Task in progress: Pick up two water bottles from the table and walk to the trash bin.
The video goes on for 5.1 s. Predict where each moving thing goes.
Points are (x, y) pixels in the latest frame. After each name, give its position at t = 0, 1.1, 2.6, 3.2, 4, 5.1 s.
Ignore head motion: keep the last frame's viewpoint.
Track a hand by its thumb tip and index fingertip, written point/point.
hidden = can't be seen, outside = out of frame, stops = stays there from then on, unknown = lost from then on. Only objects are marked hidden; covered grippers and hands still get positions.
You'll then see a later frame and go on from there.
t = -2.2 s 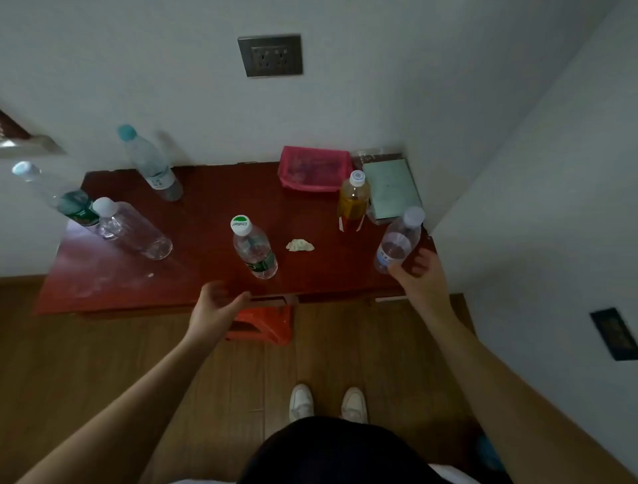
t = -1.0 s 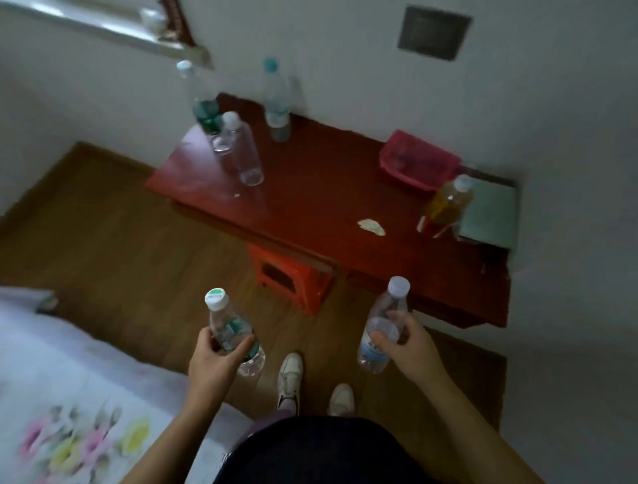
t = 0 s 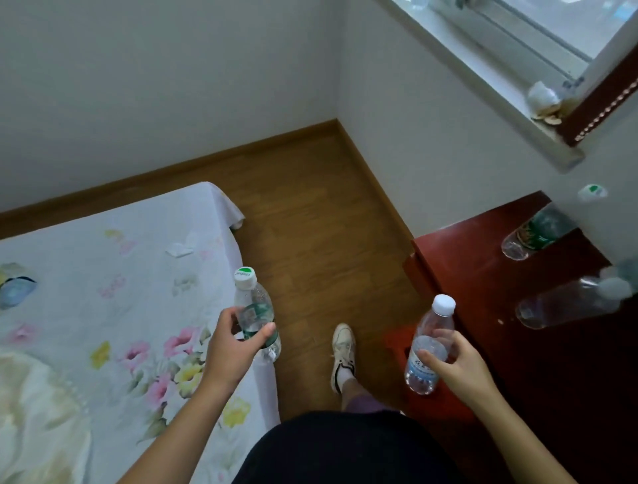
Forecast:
green-label water bottle with white and green cap: (256, 313) (220, 132) (71, 78) outside outside outside
blue-label water bottle with white cap: (430, 345) (311, 101) (129, 30) (6, 40) outside outside
left hand: (273, 325)/(252, 311) (231, 131)/(217, 130) (81, 69)/(66, 81) outside outside outside
right hand: (417, 355)/(428, 337) (306, 112)/(314, 109) (133, 40)/(134, 37) (5, 41)/(4, 44) outside outside

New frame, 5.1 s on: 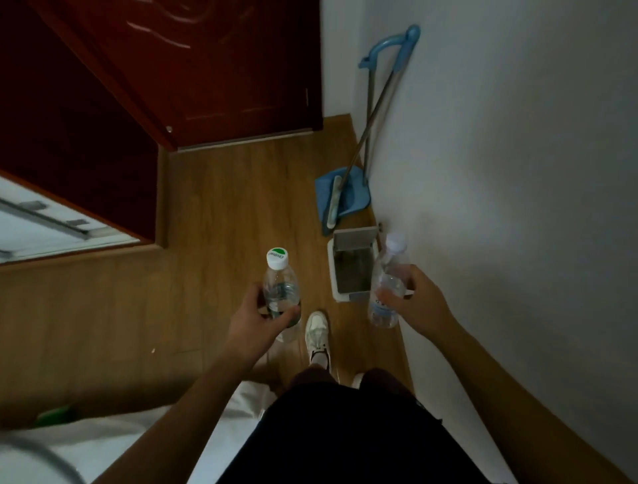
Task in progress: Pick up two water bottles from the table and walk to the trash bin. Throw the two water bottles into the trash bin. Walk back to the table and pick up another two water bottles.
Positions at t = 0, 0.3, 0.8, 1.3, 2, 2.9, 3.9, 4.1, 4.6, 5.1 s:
green-label water bottle with white and green cap: (282, 292) (309, 253) (334, 257) (345, 274) (344, 279) (358, 256) hidden hidden hidden hidden
blue-label water bottle with white cap: (389, 281) (383, 257) (373, 253) (370, 262) (371, 278) (374, 262) hidden hidden hidden hidden
left hand: (298, 310)/(278, 291) (319, 270)/(306, 252) (344, 267)/(332, 252) (350, 283)/(343, 266) (348, 287)/(339, 273) (325, 282)/(320, 284) (430, 435)/(412, 433) outside outside outside
right hand: (378, 289)/(389, 273) (371, 263)/(387, 255) (364, 257)/(377, 254) (363, 272)/(375, 264) (366, 288)/(376, 279) (406, 326)/(406, 329) outside outside outside outside

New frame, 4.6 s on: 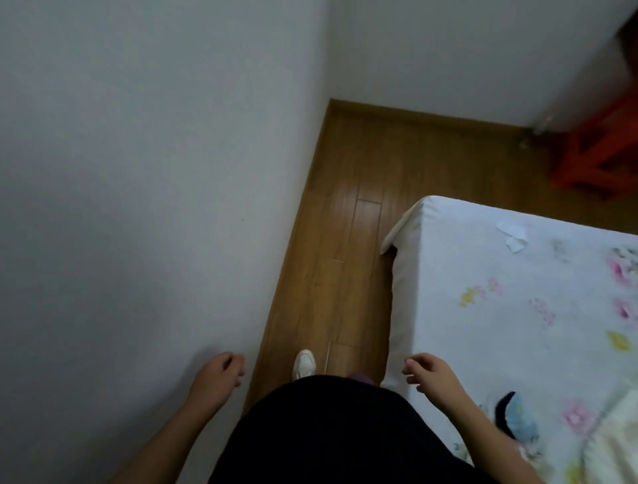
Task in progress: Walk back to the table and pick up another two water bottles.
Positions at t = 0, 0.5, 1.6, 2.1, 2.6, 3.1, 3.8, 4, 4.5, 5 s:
left hand: (241, 359)/(244, 375) (308, 204)/(309, 217) (382, 65)/(380, 71) (436, 31)/(434, 34) (523, 30)/(514, 33) outside/(637, 58) outside outside outside outside
right hand: (408, 363)/(403, 369) (442, 274)/(436, 278) (471, 122)/(466, 124) (517, 67)/(513, 70) (582, 86)/(576, 86) (624, 133)/(617, 133) outside outside outside outside

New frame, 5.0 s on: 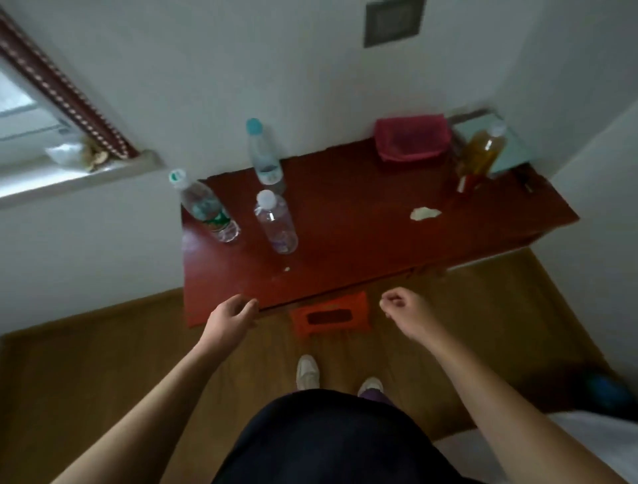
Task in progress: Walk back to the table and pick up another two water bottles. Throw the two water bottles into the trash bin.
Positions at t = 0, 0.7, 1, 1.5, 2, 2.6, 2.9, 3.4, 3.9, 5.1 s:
green-label water bottle with white and green cap: (206, 208) (206, 208) (210, 201) (195, 264) outside outside outside outside outside outside
clear plastic bottle with white cap: (276, 223) (277, 222) (276, 216) (302, 242) (231, 349) (138, 417) (107, 373) outside outside outside
left hand: (256, 300)/(257, 314) (211, 224)/(183, 213) (221, 215)/(205, 203) (216, 274)/(198, 266) (173, 478)/outside outside outside outside outside outside
right hand: (379, 299)/(379, 299) (266, 234)/(283, 209) (264, 226)/(278, 205) (292, 246)/(301, 229) (227, 365)/(222, 347) (128, 443)/(129, 413) (99, 391)/(101, 374) outside outside outside

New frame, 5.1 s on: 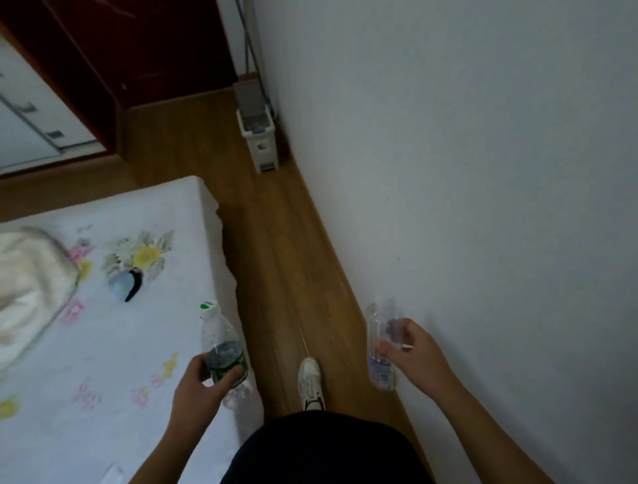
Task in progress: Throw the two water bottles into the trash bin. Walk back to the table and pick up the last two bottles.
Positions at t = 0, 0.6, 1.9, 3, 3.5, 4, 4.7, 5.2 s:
green-label water bottle with white and green cap: (224, 352) (231, 186) (175, 49) (209, 51) (247, 101) (249, 110) (243, 93) (243, 93)
clear plastic bottle with white cap: (384, 345) (358, 213) (255, 65) (238, 53) (258, 96) (260, 107) (249, 77) hidden
left hand: (241, 371)/(222, 358) (244, 204)/(229, 194) (184, 60)/(176, 64) (212, 60)/(211, 61) (249, 108)/(247, 103) (251, 117)/(248, 114) (214, 71)/(211, 78) (211, 36)/(211, 43)
right hand: (372, 342)/(383, 327) (354, 227)/(362, 218) (255, 76)/(258, 69) (236, 62)/(247, 63) (254, 104)/(263, 101) (257, 115)/(264, 113) (260, 83)/(261, 88) (254, 58)/(253, 61)

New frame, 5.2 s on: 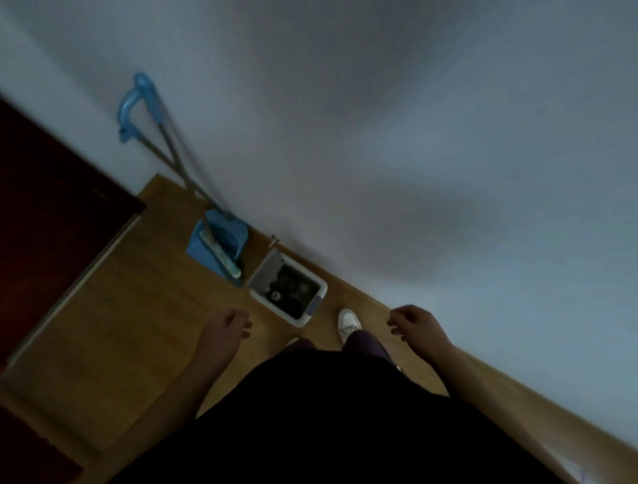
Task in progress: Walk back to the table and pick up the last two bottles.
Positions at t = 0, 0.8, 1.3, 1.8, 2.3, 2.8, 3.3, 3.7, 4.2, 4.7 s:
left hand: (244, 311)/(252, 322) (437, 347)/(431, 358) (570, 376)/(562, 383) outside outside outside outside outside outside unknown
right hand: (393, 317)/(389, 320) outside outside outside outside outside outside outside outside outside

